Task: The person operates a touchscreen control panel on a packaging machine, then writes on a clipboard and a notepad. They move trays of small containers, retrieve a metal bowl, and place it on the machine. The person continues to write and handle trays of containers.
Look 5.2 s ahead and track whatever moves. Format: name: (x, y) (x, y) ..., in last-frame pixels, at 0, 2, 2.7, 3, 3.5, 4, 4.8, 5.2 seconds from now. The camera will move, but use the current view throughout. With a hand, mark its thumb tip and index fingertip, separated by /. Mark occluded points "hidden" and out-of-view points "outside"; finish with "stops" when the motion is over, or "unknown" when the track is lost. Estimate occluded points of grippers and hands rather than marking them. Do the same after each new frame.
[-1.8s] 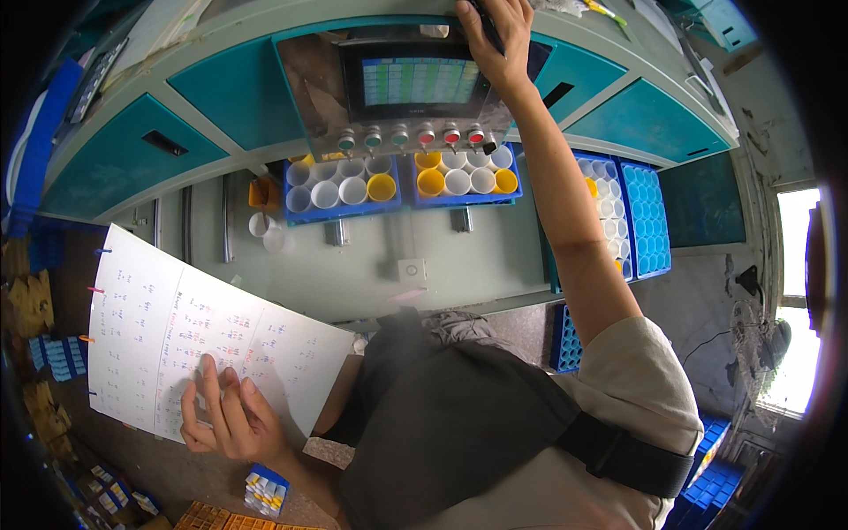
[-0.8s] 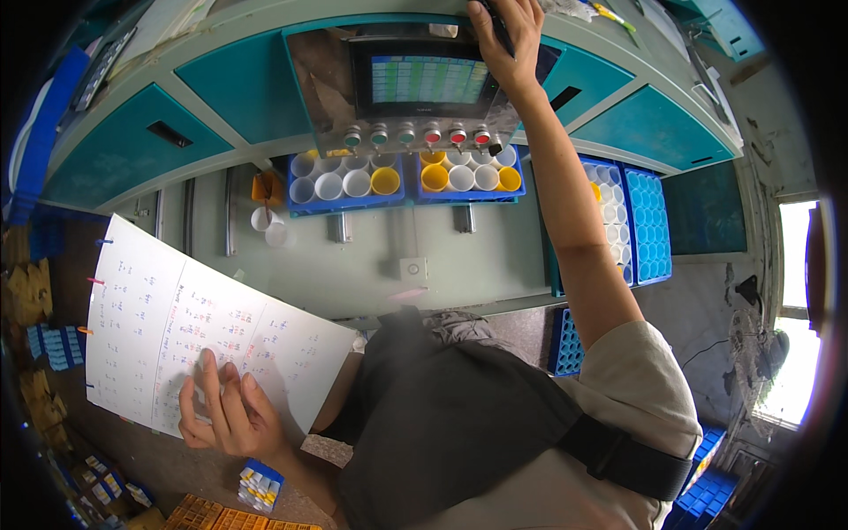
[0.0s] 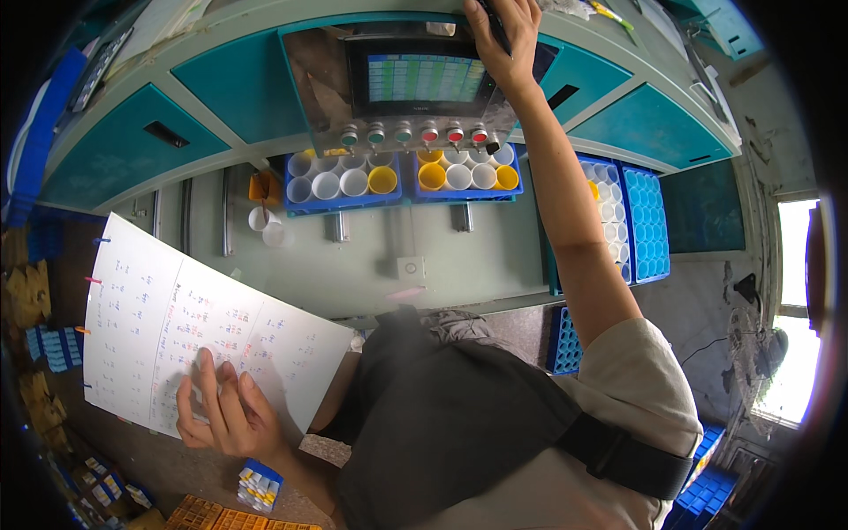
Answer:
ring-bound notebook: (203, 337) (202, 337) (200, 332) (199, 330) (195, 315) (203, 301) (205, 279) (220, 270)
black pen: (498, 25) (498, 30) (500, 33) (498, 27) (499, 13) (502, 10) (380, 268) (366, 259)
right hand: (473, 2)/outside (472, 3)/outside outside outside outside outside (359, 292)/(339, 274) (323, 293)/(302, 263)

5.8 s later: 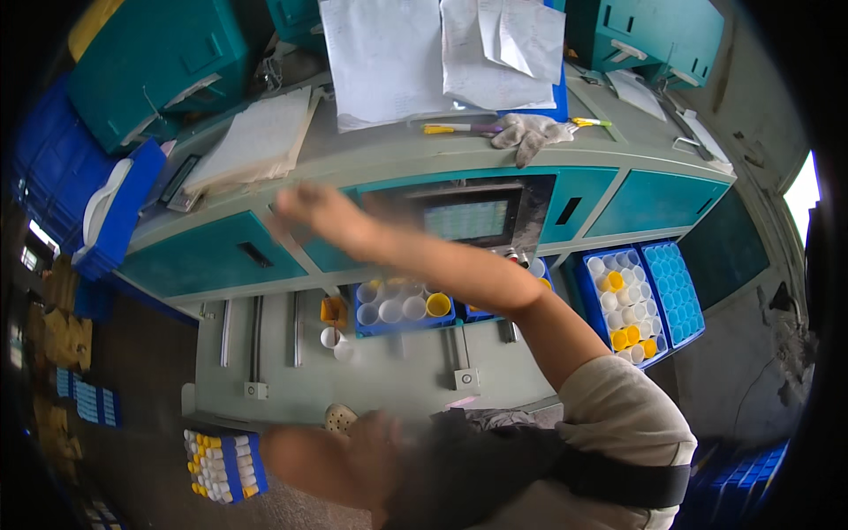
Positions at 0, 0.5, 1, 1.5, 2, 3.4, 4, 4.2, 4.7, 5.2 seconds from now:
black pen: (462, 265) (504, 153) (533, 64) (362, 233) hidden (532, 108) stops
bundle of yellow and purple pens: (458, 129) (458, 129) (458, 129) (446, 129) (540, 30) (542, 36) (545, 34) (543, 33) (537, 26) (556, 36)
left hand: (395, 421)/(381, 415) (384, 407)/(369, 396) (361, 400)/(346, 377) (384, 209)/(396, 199) (511, 99)/(514, 79) (515, 97)/(515, 76) stops
right hand: (284, 211)/(285, 219) (471, 260)/(471, 250) (540, 98)/(518, 103) (445, 179)/(448, 169) (548, 50)/(540, 41) (528, 24)/(527, 27) (529, 22)/(528, 24) (530, 22)/(530, 25) (530, 17)/(528, 21) (545, 15)/(542, 5)

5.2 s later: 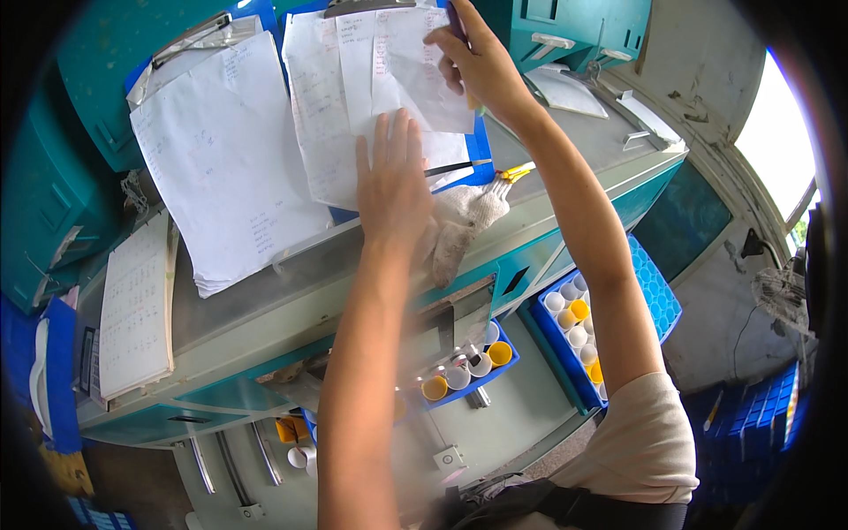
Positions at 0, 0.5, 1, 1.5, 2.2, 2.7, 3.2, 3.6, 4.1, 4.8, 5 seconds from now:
black pen: (444, 170) (443, 170) (433, 168) (432, 169) (433, 168) (433, 168) (432, 168) (433, 167) (416, 155) (318, 504) (327, 512)
bundle of yellow and purple pens: (462, 50) (460, 41) (457, 50) (456, 49) (461, 52) (458, 50) (460, 50) (473, 49) (501, 169) (319, 270) (316, 271)
right hand: (444, 25)/(437, 10) (416, 20)/(403, 33) (405, 43)/(416, 49) (410, 43)/(421, 53) (412, 42)/(423, 50) (413, 44)/(426, 52) (420, 40)/(433, 52) (423, 38)/(431, 48) (481, 120)/(493, 115) (335, 271)/(351, 234) (330, 280)/(336, 248)

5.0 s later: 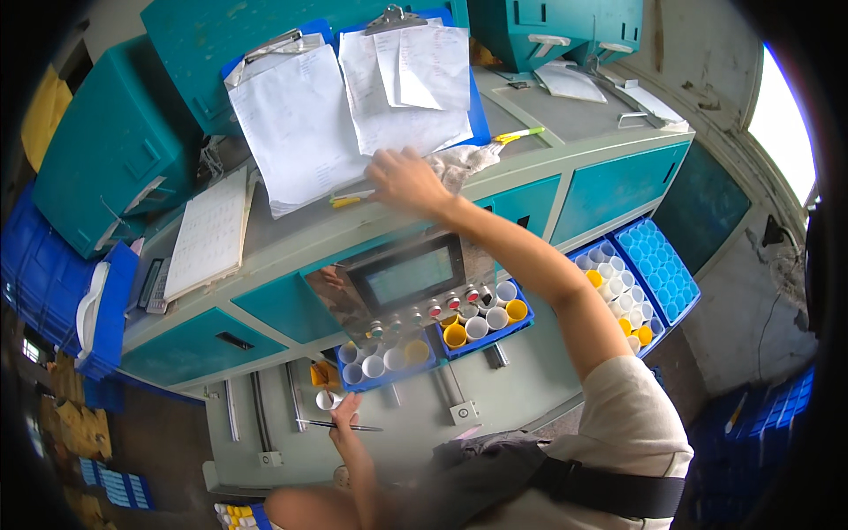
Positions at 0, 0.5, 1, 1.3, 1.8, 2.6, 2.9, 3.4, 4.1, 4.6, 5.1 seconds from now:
black pen: (339, 425) (365, 422) hidden hidden hidden hidden hidden (437, 394) (434, 393) (394, 371) (400, 367)
small white notepad: hidden hidden hidden hidden hidden hidden hidden (350, 417) (363, 388) (344, 402) (346, 403)
left hand: (329, 411)/(348, 395) (378, 414)/(395, 389) (436, 483)/(437, 472) (435, 475)/(437, 464) (437, 476)/(439, 466) (442, 480)/(444, 470) (444, 483)/(446, 474) (354, 437)/(355, 441) (322, 366)/(339, 344) (309, 381)/(340, 353) (307, 381)/(341, 355)
right hand: (370, 206)/(375, 184) (410, 441)/(403, 432) (454, 456)/(446, 452) (453, 457)/(448, 451) (432, 480)/(428, 474) (431, 473)/(419, 471) (435, 475)/(423, 473) (399, 410)/(391, 402) (389, 386)/(373, 355) (341, 398)/(355, 391) (345, 393)/(358, 389)

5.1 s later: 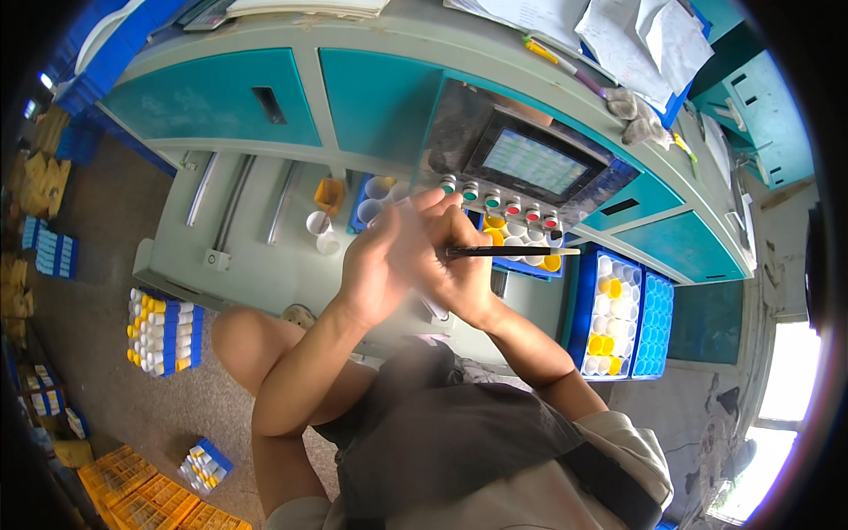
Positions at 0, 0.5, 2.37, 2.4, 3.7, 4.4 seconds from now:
black pen: (506, 252) (515, 251) (592, 230) (591, 228) hidden (504, 343)
small white notepad: (413, 254) (413, 261) (389, 273) (390, 273) (415, 332) (360, 392)
white paper slip: hidden hidden hidden hidden (468, 298) (521, 335)
left hand: (384, 199)/(440, 191) (385, 202)/(441, 194) (371, 216)/(388, 214) (374, 216)/(390, 215) (414, 279)/(424, 282) (368, 363)/(371, 357)
right hand: (413, 240)/(433, 245) (422, 241)/(439, 245) (556, 210)/(578, 182) (557, 209)/(578, 181) (479, 301)/(480, 302) (503, 334)/(506, 332)

